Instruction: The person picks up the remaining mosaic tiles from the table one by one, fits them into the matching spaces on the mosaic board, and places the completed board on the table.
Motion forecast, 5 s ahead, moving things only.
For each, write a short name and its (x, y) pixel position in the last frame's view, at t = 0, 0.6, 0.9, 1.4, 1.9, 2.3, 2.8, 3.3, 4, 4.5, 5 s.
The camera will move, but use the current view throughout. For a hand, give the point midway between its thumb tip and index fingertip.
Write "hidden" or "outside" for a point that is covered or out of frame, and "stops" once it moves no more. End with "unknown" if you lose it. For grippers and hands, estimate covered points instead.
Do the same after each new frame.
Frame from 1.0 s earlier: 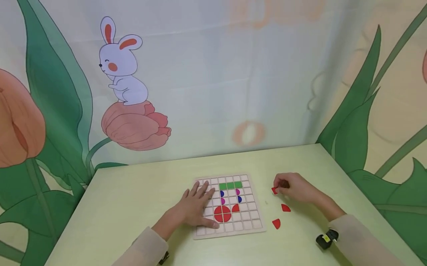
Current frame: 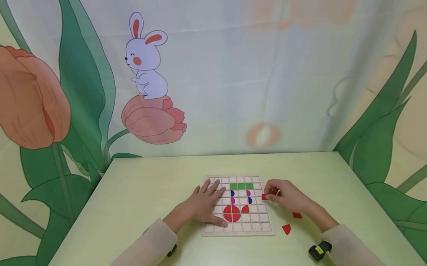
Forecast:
red quarter-circle tile: (265, 197) (258, 201) (255, 201) (254, 205) (253, 208) stops
right hand: (261, 192) (254, 192) (250, 194) (248, 198) (248, 200) (248, 200) (249, 201) (249, 200) (249, 200) (253, 196) (267, 190)

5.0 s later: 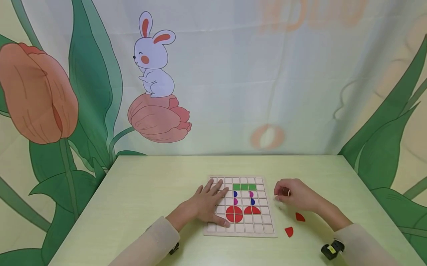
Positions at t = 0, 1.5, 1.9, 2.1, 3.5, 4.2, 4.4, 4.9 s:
red quarter-circle tile: (300, 217) (297, 212) (297, 211) (296, 211) (257, 216) stops
right hand: (270, 192) (288, 207) (287, 206) (287, 204) (255, 208) stops

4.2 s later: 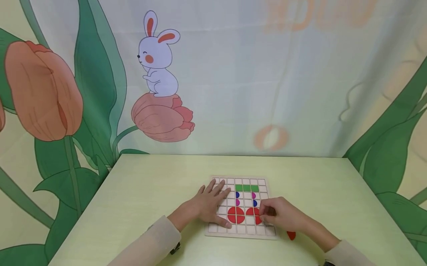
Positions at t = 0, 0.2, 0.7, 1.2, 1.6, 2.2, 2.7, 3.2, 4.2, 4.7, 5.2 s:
red quarter-circle tile: (292, 235) (292, 235) (292, 235) (292, 235) (292, 235) (292, 235) (291, 232) (284, 219) (278, 211) (263, 203) (250, 211)
right hand: (256, 211) (256, 211) (255, 211) (258, 209) (269, 206) (279, 220) (282, 224) (276, 212) (272, 206) (258, 197) (247, 203)

